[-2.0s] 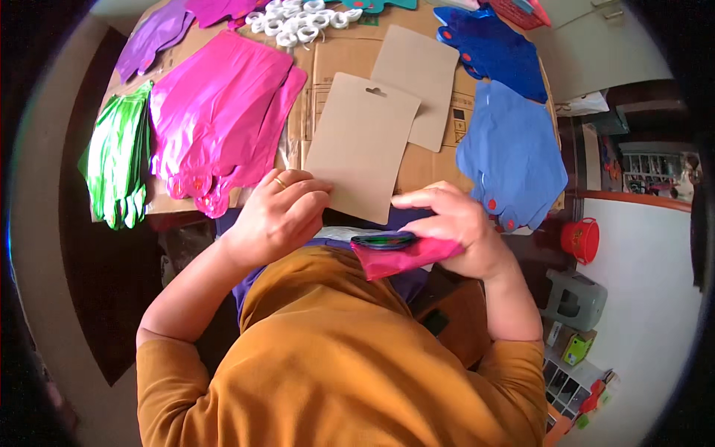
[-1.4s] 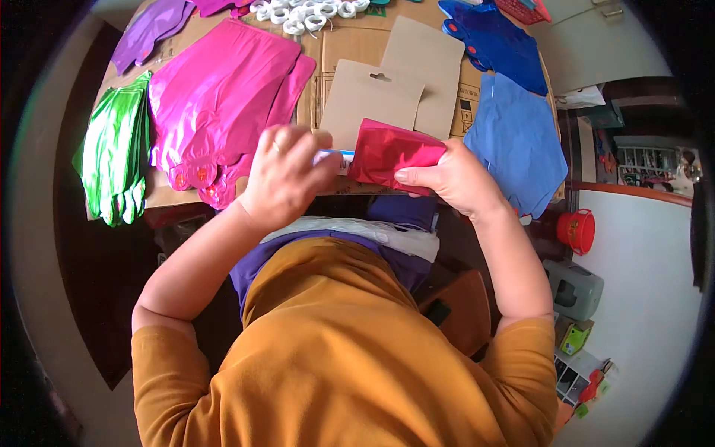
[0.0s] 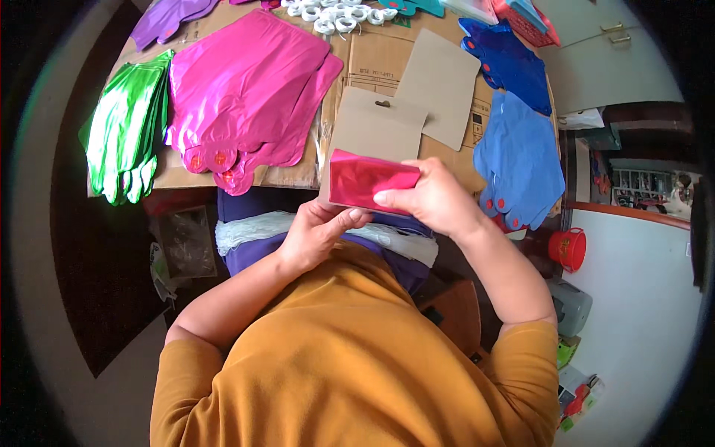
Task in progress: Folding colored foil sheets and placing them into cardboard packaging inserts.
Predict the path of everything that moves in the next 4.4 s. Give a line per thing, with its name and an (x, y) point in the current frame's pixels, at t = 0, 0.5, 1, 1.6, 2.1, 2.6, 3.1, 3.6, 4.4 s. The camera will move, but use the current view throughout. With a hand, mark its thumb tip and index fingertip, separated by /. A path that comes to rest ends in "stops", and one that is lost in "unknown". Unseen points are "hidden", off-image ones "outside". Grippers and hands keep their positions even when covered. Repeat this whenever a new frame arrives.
folded pink foil balloon bundle: (371, 183) (376, 188) (370, 193) (380, 203) (378, 183) (375, 164) (372, 190) (369, 156) (366, 156)
cardboard hang card with blue barcode flap: (374, 141) (383, 173) (381, 174) (399, 186) (398, 171) (399, 171) (381, 184) (391, 158) (387, 155)
left hand: (353, 210)/(363, 206) (352, 205)/(356, 206) (354, 206)/(358, 207) (358, 211)/(366, 205) (353, 206)/(363, 198) (352, 204)/(362, 202) (354, 201)/(364, 202) (349, 196)/(357, 188) (353, 201)/(361, 188)
right hand: (381, 198)/(375, 183) (386, 213)/(390, 203) (395, 191)/(399, 175) (382, 179)/(379, 168) (359, 230)/(338, 176) (358, 248)/(339, 170) (380, 194)/(378, 130) (354, 232)/(326, 172) (351, 238)/(326, 174)

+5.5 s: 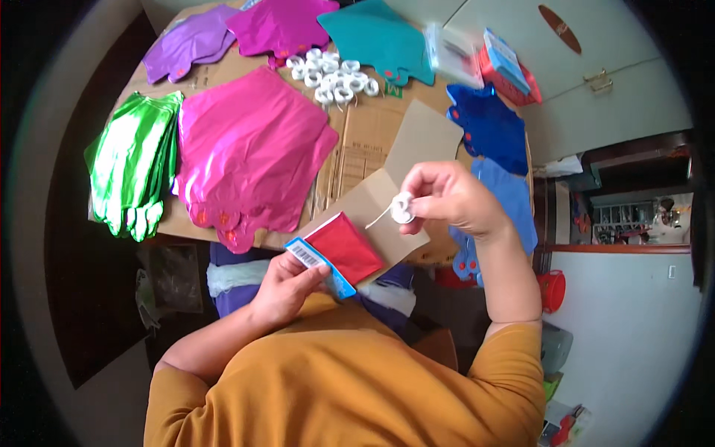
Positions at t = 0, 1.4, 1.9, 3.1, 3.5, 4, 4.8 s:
folded pink foil balloon bundle: (344, 249) (330, 247) (341, 258) (329, 247) (331, 250) (337, 262) (322, 261)
cardboard hang card with blue barcode flap: (360, 231) (349, 237) (358, 247) (348, 236) (350, 239) (356, 248) (334, 250)
plain brown cardboard cards: (425, 140) (425, 140) (419, 156) (454, 124) stops
clear plastic bag: (452, 56) (452, 56) (452, 56) (452, 56) (447, 57) (454, 41) (372, 179)
left hand: (323, 266)/(332, 256) (323, 269)/(324, 258) (324, 279)/(328, 265) (316, 264)/(319, 245) (316, 269)/(320, 261) (321, 278)/(326, 269) (307, 284)/(308, 276)
right hand: (410, 201)/(405, 198) (337, 250)/(345, 229) (434, 123)/(437, 109) (463, 69)/(463, 69) (443, 65)/(451, 70) (473, 35)/(473, 39) (397, 264)/(390, 266)

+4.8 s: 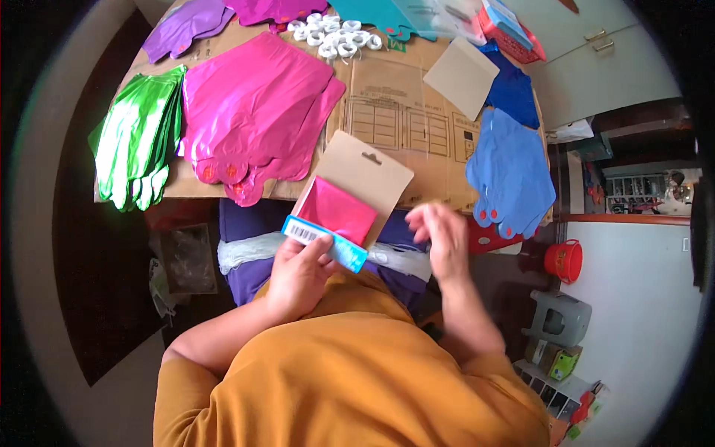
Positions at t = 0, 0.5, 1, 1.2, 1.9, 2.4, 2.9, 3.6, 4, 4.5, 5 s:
folded pink foil balloon bundle: (337, 212) (373, 225) (408, 234) (408, 231) (397, 232) (395, 237) (396, 241) (383, 242) (392, 235) (394, 235) (388, 230)
cardboard hang card with blue barcode flap: (350, 200) (381, 210) (399, 219) (399, 218) (388, 218) (386, 225) (391, 228) (383, 228) (393, 223) (395, 223) (389, 218)
clear plastic bag: (385, 117) (385, 117) (386, 122) (387, 119) (388, 135) (389, 147) (389, 150) (402, 154) (403, 157) (408, 157) (401, 164)
left hand: (323, 238)/(323, 229) (362, 255)/(363, 238) (363, 128)/(372, 119) (362, 132)/(360, 125) (348, 146)/(353, 139) (350, 167)/(362, 153) (343, 184)/(347, 173) (348, 175)/(364, 163) (350, 177)/(370, 165) (364, 184)/(400, 143) (352, 211)/(396, 180)
right hand: (416, 210)/(410, 215) (380, 234)/(376, 225) (423, 233)/(407, 227) (424, 233)/(408, 229) (412, 233)/(400, 230) (408, 234)/(399, 235) (410, 243)/(396, 236) (393, 244)/(383, 242) (402, 239)/(394, 236) (403, 239)/(395, 233) (397, 234)/(387, 229)

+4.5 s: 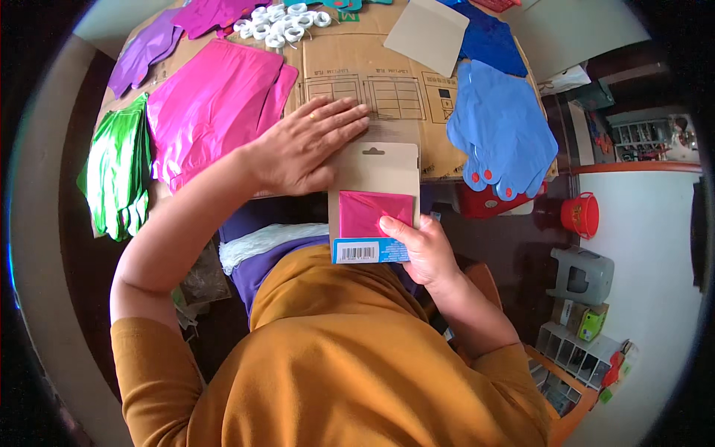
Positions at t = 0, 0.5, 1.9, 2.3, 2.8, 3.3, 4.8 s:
folded pink foil balloon bundle: (375, 215) (369, 211) (361, 213) (369, 208) (372, 206) (373, 202) (389, 197)
cardboard hang card with blue barcode flap: (374, 201) (368, 197) (359, 200) (364, 194) (367, 194) (368, 190) (375, 186)
clear plastic bag: (372, 129) (364, 138) (353, 151) (358, 149) (360, 153) (361, 154) (368, 149)
left hand: (333, 167)/(364, 115) (324, 197)/(365, 156) (316, 205)/(338, 172) (319, 201)/(335, 175) (323, 195)/(338, 175) (328, 192)/(341, 170) (369, 189)/(370, 175)
right hand: (385, 218)/(377, 212) (378, 213)/(368, 209) (372, 214)/(364, 196) (379, 210)/(372, 192) (382, 209)/(375, 190) (382, 206)/(376, 193) (378, 204)/(374, 187)

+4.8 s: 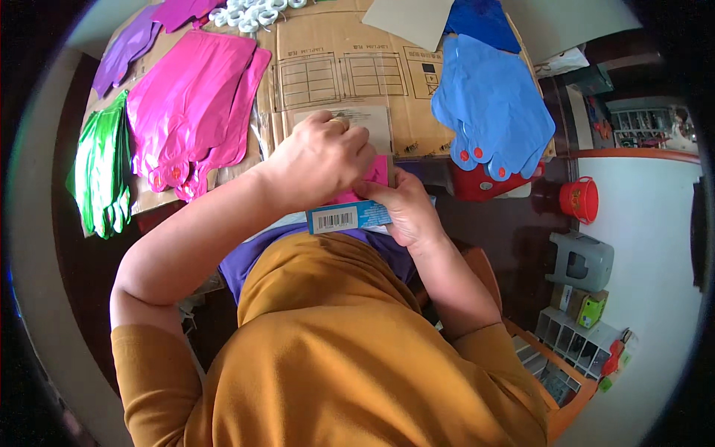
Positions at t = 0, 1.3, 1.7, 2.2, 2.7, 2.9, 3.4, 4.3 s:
folded pink foil balloon bundle: (371, 179) (354, 168) (350, 154) (344, 145) (346, 147) (346, 148) (351, 139) (342, 139)
cardboard hang card with blue barcode flap: (355, 168) (350, 158) (343, 139) (338, 137) (344, 137) (344, 138) (350, 130) (339, 128)
left hand: (348, 170)/(349, 156) (317, 174)/(341, 174) (326, 175)/(342, 169) (334, 192)/(350, 181) (316, 184)/(334, 181) (314, 184)/(331, 182) (314, 175)/(327, 182) (319, 185)/(322, 182)
right hand: (359, 187)/(355, 168) (368, 209)/(355, 181) (365, 188)/(357, 164) (365, 183)/(347, 154) (384, 181)/(393, 173) (377, 177)/(369, 185) (381, 170)/(376, 186) (375, 168)/(372, 191)

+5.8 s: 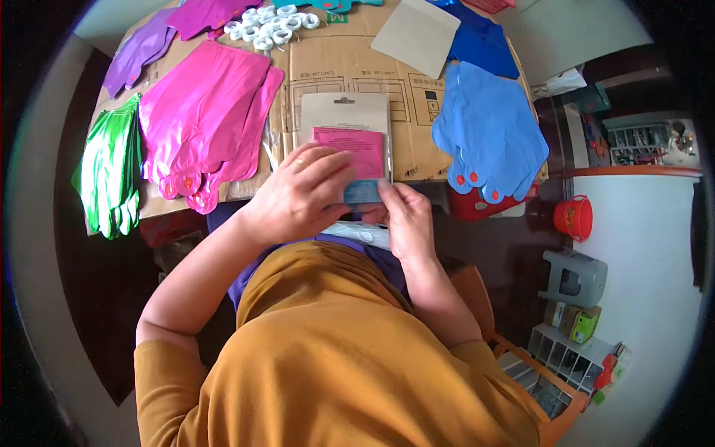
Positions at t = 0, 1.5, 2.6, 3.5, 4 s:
folded pink foil balloon bundle: (352, 152) (340, 152) (338, 166) (347, 155) (347, 159)
cardboard hang card with blue barcode flap: (346, 145) (335, 143) (335, 156) (347, 148) (343, 150)
clear plastic bag: (346, 145) (335, 143) (333, 153) (346, 146) (343, 148)
left hand: (341, 202)/(359, 171) (342, 174)/(336, 101) (314, 105)/(316, 101) (315, 91)/(323, 74) (333, 130)/(333, 129)
right hand: (380, 183)/(371, 191) (360, 196)/(352, 195) (360, 200)/(353, 192) (358, 197)/(351, 196) (352, 197)/(345, 197)

